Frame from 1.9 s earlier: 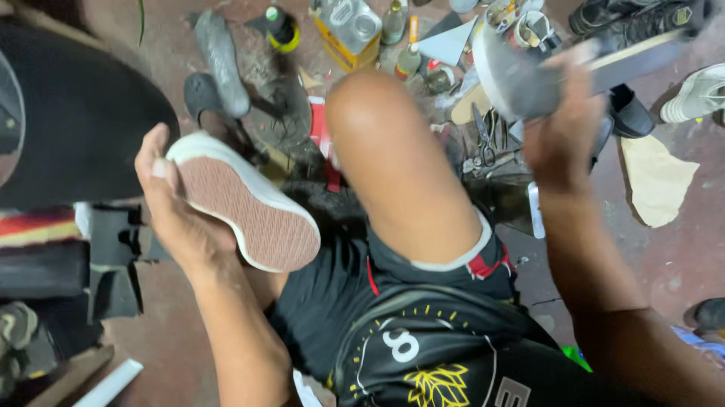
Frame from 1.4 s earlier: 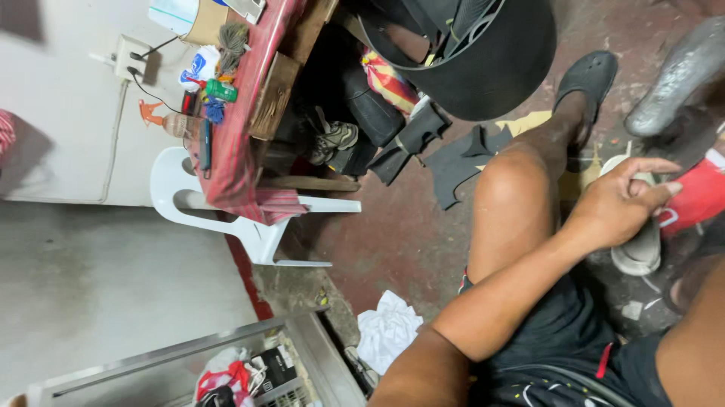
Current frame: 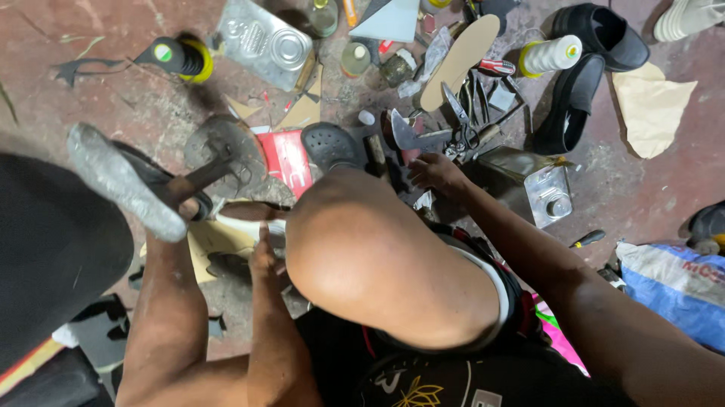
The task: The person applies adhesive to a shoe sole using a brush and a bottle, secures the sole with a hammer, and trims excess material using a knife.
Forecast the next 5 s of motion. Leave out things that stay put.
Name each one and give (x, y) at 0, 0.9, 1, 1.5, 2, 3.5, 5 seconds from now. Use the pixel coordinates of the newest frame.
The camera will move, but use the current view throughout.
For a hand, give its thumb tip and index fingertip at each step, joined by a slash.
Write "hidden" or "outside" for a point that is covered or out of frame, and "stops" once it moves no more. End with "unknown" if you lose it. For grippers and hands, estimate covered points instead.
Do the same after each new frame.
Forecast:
white sneaker with brown sole: (252, 217) (277, 214) (274, 213) (106, 237) (64, 291) (72, 328) (125, 289)
translucent glue squeeze bottle: hidden hidden (396, 93) (331, 176) (207, 349) (211, 340) (242, 233)
left hand: (269, 210)/(272, 224) (259, 215)/(279, 210) (248, 224)/(269, 212) (107, 310)/(139, 248) (83, 353)/(103, 288) (70, 387)/(79, 307) (94, 336)/(135, 269)
right hand: (411, 160)/(407, 167) (378, 114)/(387, 113) (387, 98)/(389, 92) (331, 229)/(303, 130) (179, 366)/(178, 351) (185, 344)/(166, 344) (213, 257)/(220, 237)

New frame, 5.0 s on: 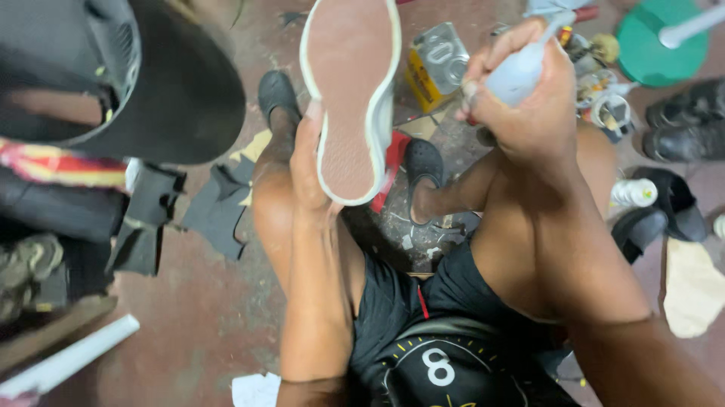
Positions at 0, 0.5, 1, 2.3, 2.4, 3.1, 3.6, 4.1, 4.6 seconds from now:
white sneaker with brown sole: (351, 90) (334, 71) (316, 35) (283, 126) (283, 126) (278, 127) (270, 124) (275, 120) (267, 121)
translucent glue squeeze bottle: (519, 71) hidden hidden (496, 133) (499, 134) (495, 134) (502, 131) (492, 130) (490, 131)
left hand: (310, 106)/(358, 86) (357, 101)/(360, 97) (386, 95)/(393, 98) (370, 178)/(352, 122) (369, 178)/(353, 122) (360, 178)/(340, 119) (337, 169)/(312, 114) (345, 165)/(318, 110) (320, 155)/(303, 105)
right hand: (466, 87)/(493, 70) (335, 149)/(334, 127) (264, 170)/(266, 140) (476, 149)/(527, 97) (475, 148)/(529, 97) (474, 153)/(521, 100) (484, 150)/(531, 101) (474, 147)/(512, 101) (472, 147)/(510, 107)

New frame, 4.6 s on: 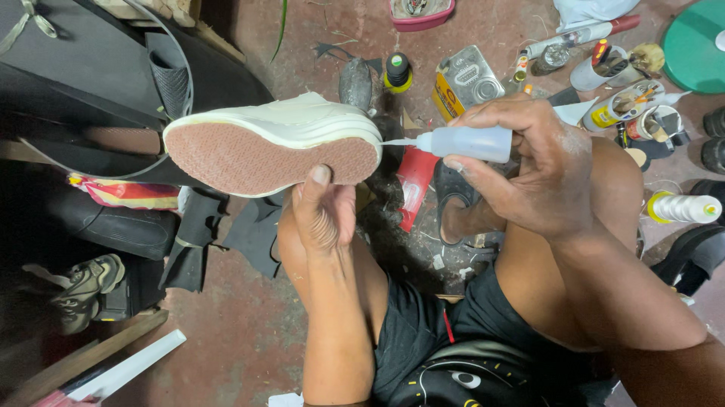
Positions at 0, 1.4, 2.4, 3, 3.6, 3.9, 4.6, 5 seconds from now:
white sneaker with brown sole: (274, 144) (382, 165) (407, 181) (409, 165) (394, 170) (387, 164) stops
translucent glue squeeze bottle: (467, 144) (452, 123) (434, 122) (446, 124) (471, 127) (469, 134) stops
left hand: (320, 171)/(308, 127) (425, 232)/(413, 218) (382, 138)/(382, 116) (401, 158)/(377, 111) (403, 164)/(361, 120) (398, 161)/(353, 118) stops
right hand: (454, 159)/(481, 121) (430, 129)/(409, 96) (409, 142)/(399, 117) (424, 138)/(414, 107) (454, 140)/(465, 107) (453, 151)/(463, 122) (456, 144)/(459, 125) (458, 141)/(463, 126)

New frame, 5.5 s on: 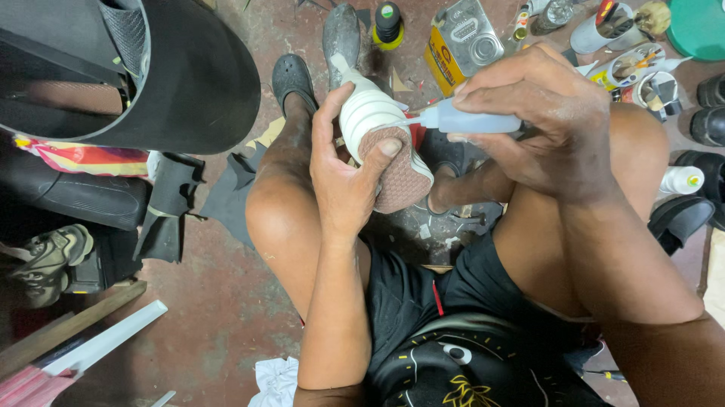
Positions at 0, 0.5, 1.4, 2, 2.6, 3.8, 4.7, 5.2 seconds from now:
white sneaker with brown sole: (383, 145) (388, 146) (385, 143) (384, 142) (362, 126) (411, 125) (426, 110) (384, 107)
translucent glue squeeze bottle: (471, 118) (470, 122) (458, 129) (463, 128) (479, 68) (530, 27) (602, 34) (515, 115)
left hand: (400, 144)/(348, 90) (350, 148)/(320, 87) (348, 150)/(316, 89) (342, 148)/(312, 90) (267, 146)/(278, 109) (338, 151)/(327, 99) (408, 193)/(350, 106) (391, 182)/(318, 106)
right hand: (464, 128)/(469, 103) (444, 137)/(465, 99) (440, 141)/(451, 105) (444, 139)/(462, 105) (473, 65)/(475, 39) (508, 19)/(522, 3) (565, 18)/(585, 5) (491, 131)/(532, 81)

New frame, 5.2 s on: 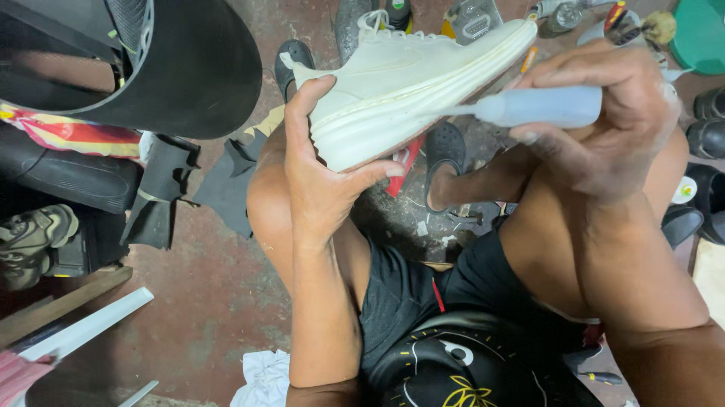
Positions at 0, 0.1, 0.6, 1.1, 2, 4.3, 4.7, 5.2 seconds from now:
white sneaker with brown sole: (402, 93) (400, 91) (400, 97) (403, 95) (403, 95) (468, 123) (453, 136) (442, 156)
translucent glue squeeze bottle: (540, 107) (532, 114) (478, 132) (467, 132) (565, 41) hidden hidden (593, 84)
left hand: (405, 172)/(331, 89) (404, 171)/(330, 87) (398, 165)/(334, 81) (399, 162)/(338, 80) (389, 156)/(329, 81) (452, 145)/(430, 112) (431, 119)/(444, 113) (412, 136)/(434, 120)
right hand: (514, 123)/(561, 72) (509, 136)/(547, 87) (451, 149)/(479, 110) (445, 153)/(469, 115) (535, 58)/(563, 22) (491, 16)/(501, 36) (486, 18)/(476, 25) (591, 105)/(602, 75)

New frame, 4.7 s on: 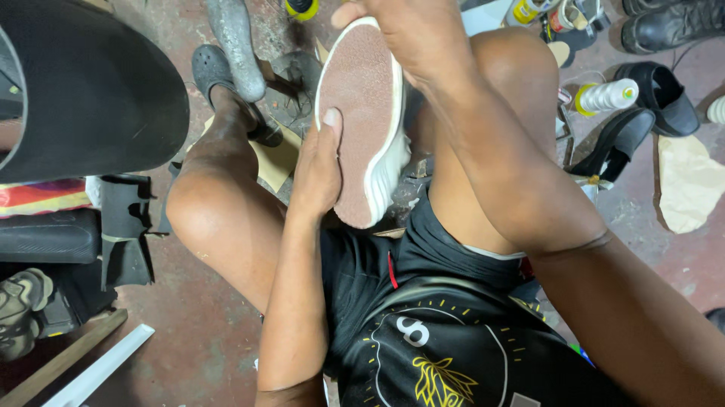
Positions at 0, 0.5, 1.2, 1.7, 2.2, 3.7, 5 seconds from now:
white sneaker with brown sole: (362, 122) (354, 146) (334, 163) (337, 163) (337, 166) (336, 163) (310, 125)
translucent glue squeeze bottle: hidden (440, 49) (426, 144) (421, 147) (430, 133) (401, 156) (403, 118)
left hand: (332, 111)/(354, 99) (314, 134)/(341, 111) (300, 147)/(322, 129) (304, 149)/(324, 132) (308, 152)/(325, 136) (303, 149)/(323, 127) (263, 142)/(293, 108)
right hand: outside/(349, 4) (438, 73)/(452, 35) (420, 158)/(432, 107) (414, 161)/(432, 110) (418, 146)/(439, 99) (391, 171)/(402, 120) (392, 131)/(407, 99)

